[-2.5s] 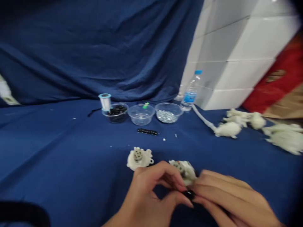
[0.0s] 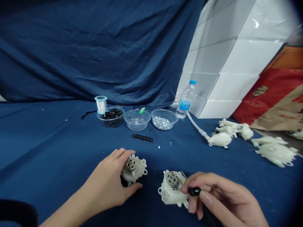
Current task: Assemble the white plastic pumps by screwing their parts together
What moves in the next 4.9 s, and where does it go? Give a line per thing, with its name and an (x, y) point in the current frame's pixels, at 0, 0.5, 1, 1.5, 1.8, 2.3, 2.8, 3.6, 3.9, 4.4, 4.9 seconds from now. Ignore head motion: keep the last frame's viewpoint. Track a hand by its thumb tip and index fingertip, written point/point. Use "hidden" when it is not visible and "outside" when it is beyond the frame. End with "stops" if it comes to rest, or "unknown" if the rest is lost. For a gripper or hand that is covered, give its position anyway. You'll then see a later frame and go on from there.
white plastic pump with motor: (133, 169) (136, 167) (135, 173) (136, 179) (137, 180) (141, 190) (140, 191) (145, 201) (149, 206) stops
small black rubber foot: (195, 191) (186, 179) (179, 169) (171, 177) (171, 176) (171, 175) (171, 175) (168, 181) (167, 186) (168, 192) (167, 192)
left hand: (137, 181)/(137, 153) (130, 168)/(145, 151) (126, 177)/(145, 159) (128, 181)/(146, 159) (129, 183)/(147, 161) (132, 190)/(153, 171) (131, 195)/(152, 170) (132, 195)/(159, 181) (133, 199)/(162, 185) (134, 189)/(164, 189) (136, 189)/(166, 191)

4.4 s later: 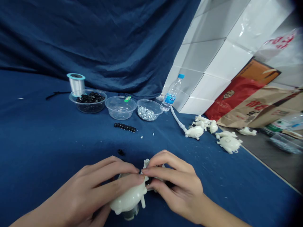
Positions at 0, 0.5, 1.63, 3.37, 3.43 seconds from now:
left hand: (111, 181)/(146, 179) (113, 180)/(147, 180) (113, 185)/(145, 186) unknown
right hand: (150, 178)/(141, 173) (150, 179)/(141, 176) (152, 181)/(140, 179) (158, 185)/(151, 199) (161, 186)/(151, 198)

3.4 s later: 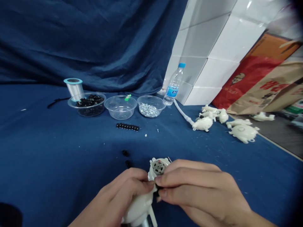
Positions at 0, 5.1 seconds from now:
right hand: (169, 191)/(159, 206) (151, 189)/(143, 183)

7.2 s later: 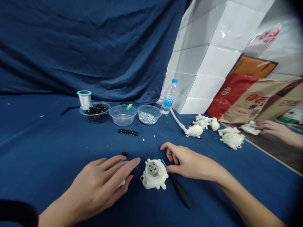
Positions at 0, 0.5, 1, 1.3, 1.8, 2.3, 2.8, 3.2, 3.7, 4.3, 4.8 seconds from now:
white plastic pump with motor: (121, 182) (115, 172) (111, 172) (112, 176) (107, 179) (110, 181) (116, 175) (117, 175) (120, 175) (124, 173) (122, 172)
white plastic pump with motor: (154, 174) (154, 174) (154, 174) (157, 173) (176, 136) stops
small black rubber foot: (132, 172) (128, 166) (125, 160) (127, 166) (118, 155) (122, 159) (124, 159) (124, 160) (125, 160) (127, 162) (128, 161)
black-handled screwdriver: (178, 187) (182, 188) (174, 150) (166, 160) (170, 150) (174, 139) (152, 172) (151, 172) (151, 175) (147, 180) (145, 172)
left hand: (127, 173)/(139, 161) (129, 181)/(139, 169) (123, 165)/(126, 155) (123, 169)/(127, 158) (115, 151)/(124, 154) (122, 154)/(128, 161) (125, 158)/(129, 159) (129, 154)/(130, 154) (131, 155)/(131, 154) (129, 165)/(136, 161) (131, 166)/(133, 153)
right hand: (166, 169)/(161, 153) (176, 180)/(161, 161) (160, 160)/(153, 146) (158, 190)/(148, 161) (169, 140)/(173, 129) (169, 137)/(167, 125) (149, 174)/(141, 167) (148, 174)/(138, 167) (147, 177)/(137, 169) (145, 174)/(140, 188) (149, 170)/(136, 167)

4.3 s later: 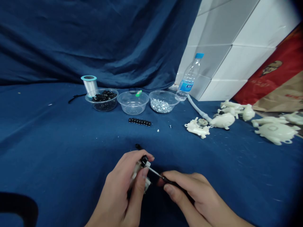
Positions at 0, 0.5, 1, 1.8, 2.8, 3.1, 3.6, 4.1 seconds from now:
white plastic pump with motor: (141, 175) (138, 173) (141, 177) (148, 181) (147, 181) (147, 181) (147, 179) (145, 177)
black-handled screwdriver: (172, 185) (169, 175) (168, 170) (169, 172) stops
left hand: (148, 166)/(155, 160) (149, 166)/(150, 150) (146, 159)/(146, 151) (152, 155)/(154, 165) (147, 155)/(151, 162) (146, 154)/(151, 160) (148, 154)/(150, 159) (145, 152)/(148, 160)
right hand: (168, 179)/(164, 196) (174, 173)/(157, 168) (174, 168)/(159, 164) (179, 175)/(166, 171) (183, 179)/(169, 169) (185, 178)/(170, 169) (178, 173)/(172, 183) (169, 168)/(164, 188)

